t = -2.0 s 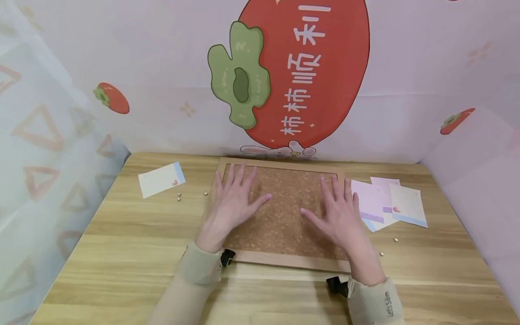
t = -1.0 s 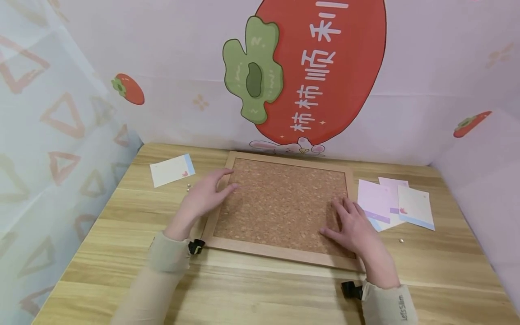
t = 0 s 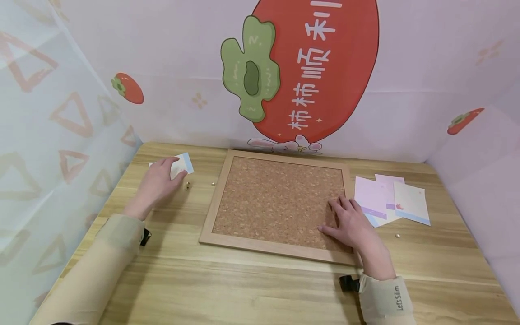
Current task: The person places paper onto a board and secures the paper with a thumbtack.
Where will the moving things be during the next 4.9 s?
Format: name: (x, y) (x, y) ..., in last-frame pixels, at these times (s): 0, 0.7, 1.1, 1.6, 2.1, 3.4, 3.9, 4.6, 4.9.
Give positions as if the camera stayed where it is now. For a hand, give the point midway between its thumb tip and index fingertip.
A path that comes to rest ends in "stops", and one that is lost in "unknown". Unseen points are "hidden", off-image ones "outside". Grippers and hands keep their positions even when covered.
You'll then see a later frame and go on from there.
white note paper with blue stripe: (175, 166) (173, 168) (175, 168) (176, 168) (175, 168) (182, 147) (202, 154) (234, 172) (241, 180)
left hand: (176, 165) (155, 167) (156, 168) (157, 170) (159, 170) (163, 146) (186, 153) (219, 165) (229, 171)

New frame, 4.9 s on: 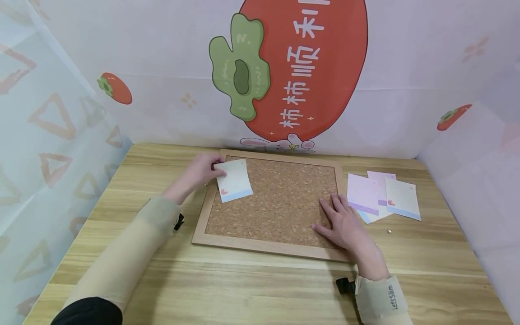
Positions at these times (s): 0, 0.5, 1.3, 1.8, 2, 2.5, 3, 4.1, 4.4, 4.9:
left hand: (221, 171) (228, 166) (235, 178) (241, 186) (241, 184) (240, 181) unknown

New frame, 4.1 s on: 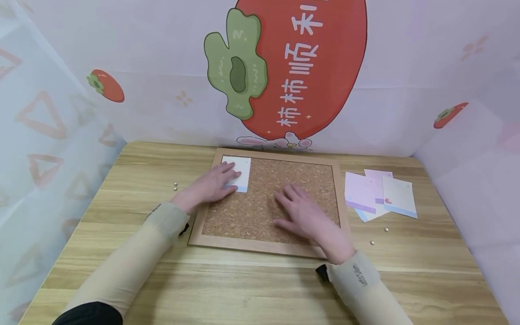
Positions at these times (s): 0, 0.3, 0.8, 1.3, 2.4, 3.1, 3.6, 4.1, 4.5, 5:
right hand: (270, 208) (247, 206) (235, 203) unknown

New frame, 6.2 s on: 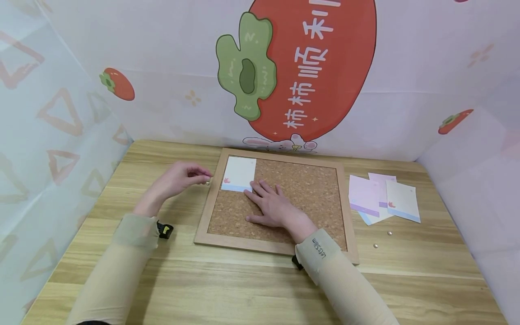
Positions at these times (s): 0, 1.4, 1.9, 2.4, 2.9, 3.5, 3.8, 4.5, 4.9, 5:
small metal thumbtack: (211, 177) (220, 180) (222, 181) (224, 180) (231, 178) (237, 174) (241, 171) stops
left hand: (205, 178) (215, 182) (217, 183) (218, 181) (225, 180) (232, 175) (235, 174) stops

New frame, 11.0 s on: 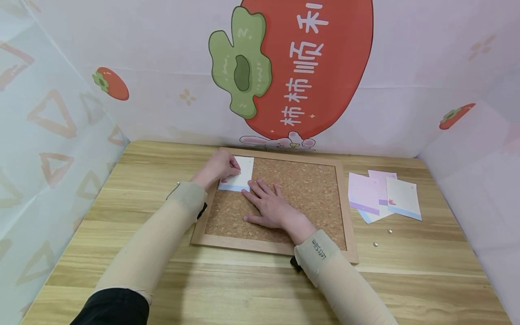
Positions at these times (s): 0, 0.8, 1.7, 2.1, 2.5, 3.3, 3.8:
left hand: (235, 173) (235, 173) (236, 174) (235, 172) (235, 172) (227, 176) (216, 167)

